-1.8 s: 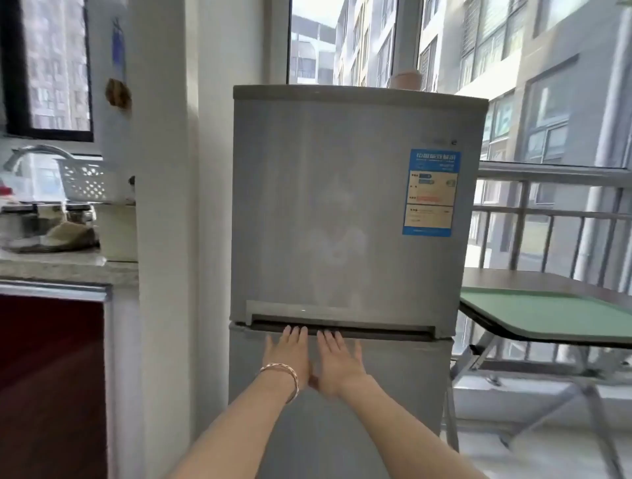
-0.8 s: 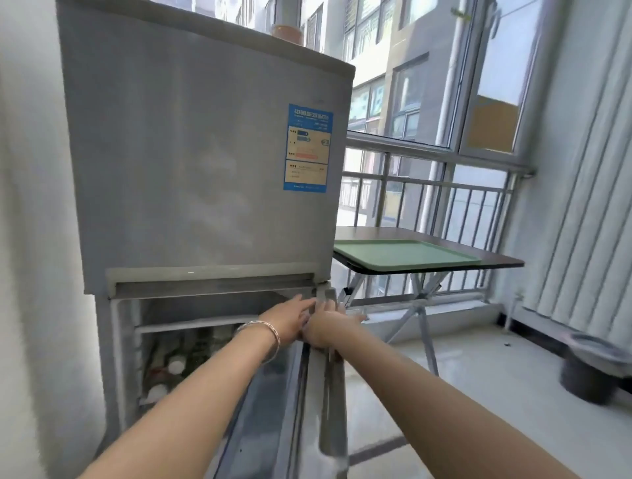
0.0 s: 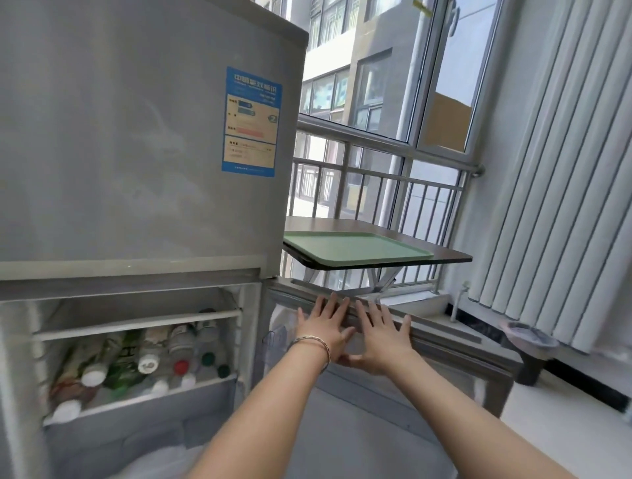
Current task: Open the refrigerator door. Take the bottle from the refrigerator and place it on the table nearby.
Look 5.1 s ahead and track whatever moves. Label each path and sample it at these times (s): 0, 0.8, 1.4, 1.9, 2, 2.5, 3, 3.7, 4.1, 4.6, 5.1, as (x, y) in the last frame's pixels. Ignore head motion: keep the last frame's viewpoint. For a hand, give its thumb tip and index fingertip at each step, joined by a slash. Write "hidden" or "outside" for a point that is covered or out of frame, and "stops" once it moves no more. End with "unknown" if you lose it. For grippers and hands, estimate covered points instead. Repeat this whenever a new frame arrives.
gray lower refrigerator door: (380, 410) (350, 370) stops
green-capped water bottle with green and white label: (207, 336) (207, 336) (204, 336) (199, 341) (195, 339) (195, 325) (305, 200) stops
left hand: (353, 325)/(346, 296) (186, 353)/(184, 326) (180, 363)/(174, 344) (184, 361)/(184, 334) (193, 359)/(191, 332) (215, 308)/(202, 293) (289, 196)/(277, 193) (314, 208)/(295, 209) (324, 213)/(314, 207) (225, 302)/(213, 318) (165, 363)/(167, 350)
right hand: (335, 357)/(359, 299) (180, 368)/(193, 335) (192, 379)/(196, 365) (202, 340)/(202, 323) (192, 327)/(199, 311) (214, 299)/(232, 265) (286, 245)/(303, 227) (303, 221)/(304, 224) (314, 226)/(314, 215) (214, 328)/(220, 324) (181, 387)/(179, 375)

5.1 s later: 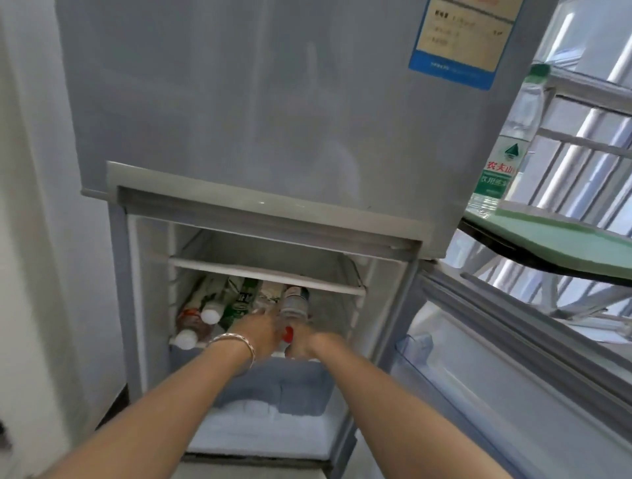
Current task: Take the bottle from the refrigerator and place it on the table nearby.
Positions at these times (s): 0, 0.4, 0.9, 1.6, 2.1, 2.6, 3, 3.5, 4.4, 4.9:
red-capped water bottle with red label: (292, 310) (300, 311) (300, 344) (457, 237) (630, 128) (544, 156) (540, 154) (531, 168) stops
left hand: (277, 327)/(280, 311) (275, 332)/(269, 318) (307, 351)/(310, 320) (525, 199)/(478, 186) outside/(606, 148) (595, 161)/(555, 177) (593, 167)/(566, 197) (507, 200)/(486, 207) (245, 323)/(241, 317) (246, 327)/(246, 324)
right hand: (288, 357)/(288, 341) (284, 356)/(280, 329) (306, 329)/(310, 306) (422, 321)/(411, 255) (589, 191)/(621, 158) (529, 185)/(533, 185) (543, 189)/(557, 179) (486, 221)/(487, 216) (258, 342)/(255, 313) (269, 339)/(273, 318)

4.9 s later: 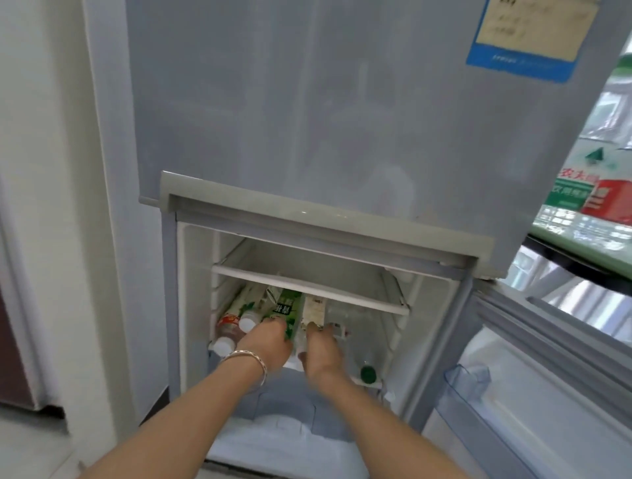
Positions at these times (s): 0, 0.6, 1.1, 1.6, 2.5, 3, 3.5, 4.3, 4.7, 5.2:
square clear bottle with yellow cartoon label: (312, 318) (305, 319) (311, 330) (335, 375) outside outside outside outside stops
left hand: (283, 338)/(283, 336) (274, 346)/(279, 336) (316, 326)/(314, 314) (371, 302)/(353, 311) outside outside outside (311, 318)/(306, 335) (267, 332)/(258, 314) (264, 323)/(245, 315)
right hand: (305, 353)/(310, 332) (299, 349)/(294, 329) (315, 330)/(301, 323) (337, 316)/(352, 302) outside unknown

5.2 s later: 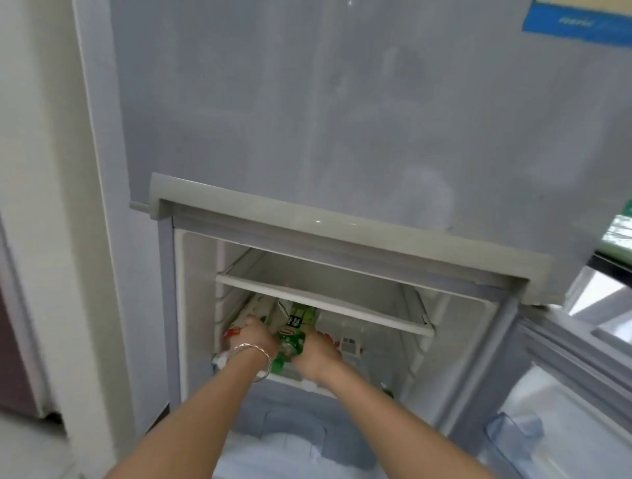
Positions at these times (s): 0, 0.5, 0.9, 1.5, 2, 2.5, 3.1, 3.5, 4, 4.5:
clear bottle with white cap and green neck band: (271, 321) (259, 373) (396, 329) outside outside outside stops
large pale drink bottle with red-orange label: (243, 326) (243, 326) (243, 326) (243, 326) (243, 326) (243, 326) (243, 326) (247, 325) (239, 328) (260, 378)
left hand: (271, 338)/(251, 328) (272, 306)/(254, 299) (512, 184)/(437, 197) outside outside (576, 286)/(554, 305) (270, 361)/(262, 360) (248, 365)/(219, 349) (248, 336)/(230, 340) (312, 275)/(261, 289)
right hand: (290, 359)/(299, 335) (281, 407)/(293, 353) (406, 393)/(394, 334) outside outside outside (294, 378)/(292, 363) (274, 366)/(271, 348) (279, 377)/(277, 352) (258, 421)/(271, 360)

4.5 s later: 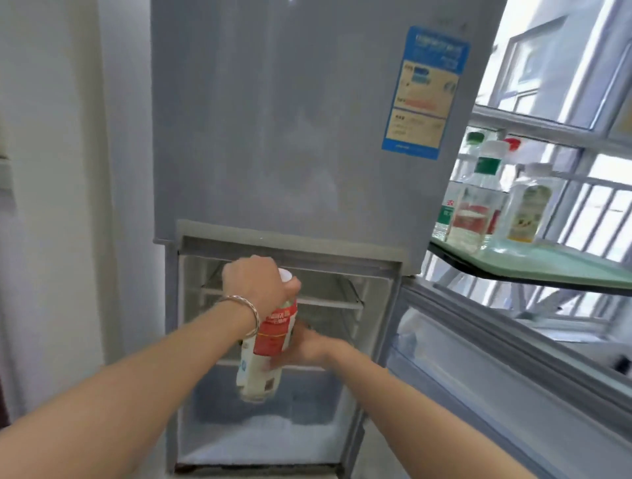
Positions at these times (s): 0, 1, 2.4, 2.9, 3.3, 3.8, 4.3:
large pale drink bottle with red-orange label: (267, 341) (564, 186) hidden hidden hidden (540, 195) (540, 195)
green plum tea bottle: (266, 320) (266, 320) (262, 321) (261, 328) (259, 332) (298, 334) (529, 197)
left hand: (292, 275)/(263, 287) (562, 228)/(549, 223) (265, 350)/(264, 348) (260, 354)/(257, 356) (248, 312)/(232, 315) (322, 249)/(291, 271) (506, 216)/(491, 191)
right hand: (266, 370)/(265, 337) (543, 186)/(560, 190) (283, 359)/(281, 333) (287, 355)/(283, 331) (286, 359)/(287, 332) (289, 326)/(319, 295) (535, 179)/(539, 167)

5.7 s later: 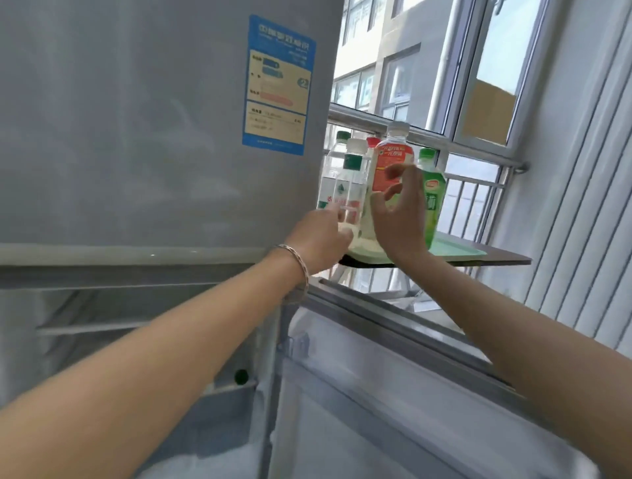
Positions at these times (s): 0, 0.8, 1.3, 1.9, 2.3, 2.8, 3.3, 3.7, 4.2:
white-capped Wahaha water bottle: hidden (170, 370) (168, 366) (195, 339) (331, 191) (375, 190) (376, 191) (376, 191) hidden
left hand: (348, 226)/(345, 217) (123, 394)/(123, 378) (115, 403)/(115, 388) (213, 339)/(199, 314) (349, 194)/(317, 161) (373, 215)/(359, 195) (313, 251)/(317, 258) (171, 354)/(170, 369) (133, 385)/(137, 392)
right hand: (377, 196)/(385, 177) (157, 417)/(156, 385) (172, 385)/(170, 368) (212, 275)/(212, 253) (295, 247)/(342, 188) (358, 222)/(364, 204) (327, 233)/(329, 206) (187, 353)/(189, 333) (192, 420)/(193, 387)

